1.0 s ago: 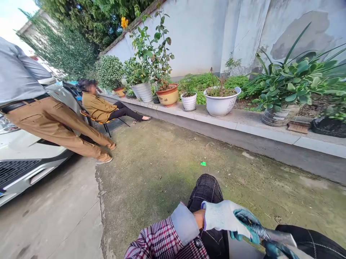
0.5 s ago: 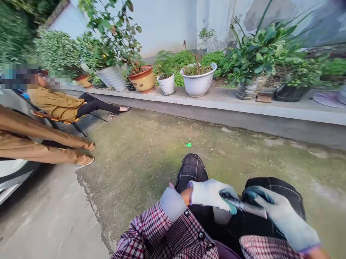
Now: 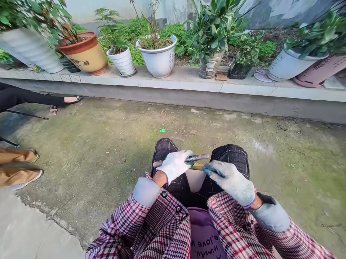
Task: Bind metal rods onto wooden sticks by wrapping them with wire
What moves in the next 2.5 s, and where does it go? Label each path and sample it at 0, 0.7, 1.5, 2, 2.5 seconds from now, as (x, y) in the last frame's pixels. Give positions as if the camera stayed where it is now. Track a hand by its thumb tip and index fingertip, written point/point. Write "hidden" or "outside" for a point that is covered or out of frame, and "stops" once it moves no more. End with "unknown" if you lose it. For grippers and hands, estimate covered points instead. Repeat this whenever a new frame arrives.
wooden stick with wire-bound metal rod: (185, 160) (195, 178) (193, 161) (194, 167) (196, 172)
left hand: (192, 164)/(192, 161) (199, 184)/(201, 180) (197, 167)/(198, 160) (201, 176)/(202, 168) (202, 179)/(202, 173)
right hand: (208, 171)/(203, 171) (212, 166)/(208, 167) (207, 169)/(204, 171) (212, 165)/(208, 167) (213, 163)/(210, 165)

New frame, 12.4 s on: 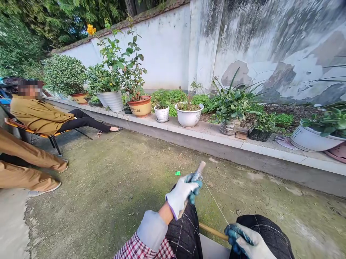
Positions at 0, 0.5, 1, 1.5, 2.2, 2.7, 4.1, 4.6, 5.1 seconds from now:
wooden stick with wire-bound metal rod: (192, 183) (188, 166) (213, 161) (163, 150) (216, 154) (204, 167) (210, 174) (206, 174) (202, 171)
short stick wound with wire: hidden (214, 219) (219, 186) (203, 172) stops
left hand: (203, 185)/(201, 182) (193, 169)/(198, 157) (216, 171)/(219, 160) (170, 148)/(168, 145) (222, 159)/(219, 153) (213, 172)/(213, 168) (213, 178)/(213, 176) (210, 178)/(210, 176) (213, 168)/(211, 170)

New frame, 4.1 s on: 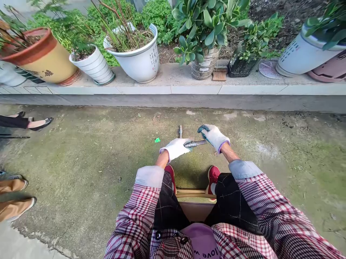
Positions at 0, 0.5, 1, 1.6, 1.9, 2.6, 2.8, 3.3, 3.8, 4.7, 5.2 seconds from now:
wooden stick with wire-bound metal rod: (185, 145) (181, 148) (176, 146) (181, 147) (179, 135) (181, 147) (181, 151) (183, 133) (174, 133) (187, 147) (166, 132)
short stick wound with wire: (180, 134) (180, 134) (180, 134) (180, 134) (180, 134) (180, 134) (180, 134) (180, 134) (180, 134) (174, 139) (181, 148)
left hand: (189, 150)/(189, 146) (186, 151)/(185, 147) (188, 140)/(186, 141) (190, 143)/(188, 146) (187, 139)/(187, 135) unknown
right hand: (201, 131)/(197, 133) (197, 137)/(193, 139) (194, 139)/(192, 141) (195, 140)/(193, 142) (195, 132)/(193, 136) (193, 141)/(193, 142) (193, 143)/(194, 144) (194, 131)/(192, 130) (191, 139)/(189, 140) (197, 137)/(197, 137) (193, 135)/(193, 137)

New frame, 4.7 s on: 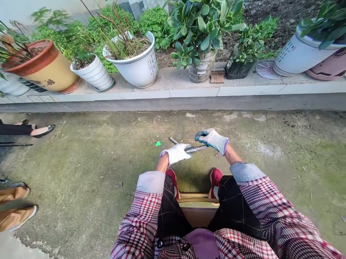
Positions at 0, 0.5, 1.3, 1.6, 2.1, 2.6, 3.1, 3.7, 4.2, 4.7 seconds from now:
wooden stick with wire-bound metal rod: (187, 150) (165, 136) (177, 140) (184, 149) (177, 141) (185, 148) (184, 143) (175, 137) (178, 136) (183, 136)
short stick wound with wire: (175, 142) (180, 153) (181, 174) (180, 171) (182, 172) (181, 174) (180, 173) (185, 170) (196, 164) (199, 158)
left hand: (192, 154)/(190, 151) (168, 128)/(168, 128) (183, 146)/(184, 140) (187, 152)/(191, 148) (182, 143)/(183, 140) (189, 149)/(191, 147) (191, 145)/(191, 144) (182, 140)/(183, 138) (185, 141)/(185, 139) (189, 143)/(190, 141)
right hand: (197, 139)/(197, 140) (193, 138)/(193, 140) (194, 149)/(192, 150) (196, 142)/(194, 143) (191, 145)/(190, 147) (194, 142)/(192, 142) (187, 141)/(188, 141) (190, 142)/(190, 145) (195, 143)/(192, 145) (197, 141)/(195, 143)

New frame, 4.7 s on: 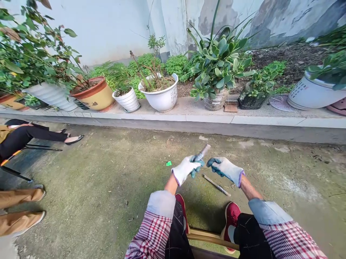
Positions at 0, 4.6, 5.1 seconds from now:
wooden stick with wire-bound metal rod: (197, 159) (197, 175) (191, 157)
short stick wound with wire: (217, 186) hidden (211, 180)
left hand: (203, 167)/(203, 165) (201, 174)/(198, 172) (198, 162)/(197, 159)
right hand: (211, 167)/(208, 168) (209, 172)/(209, 174) (204, 169)/(203, 170)

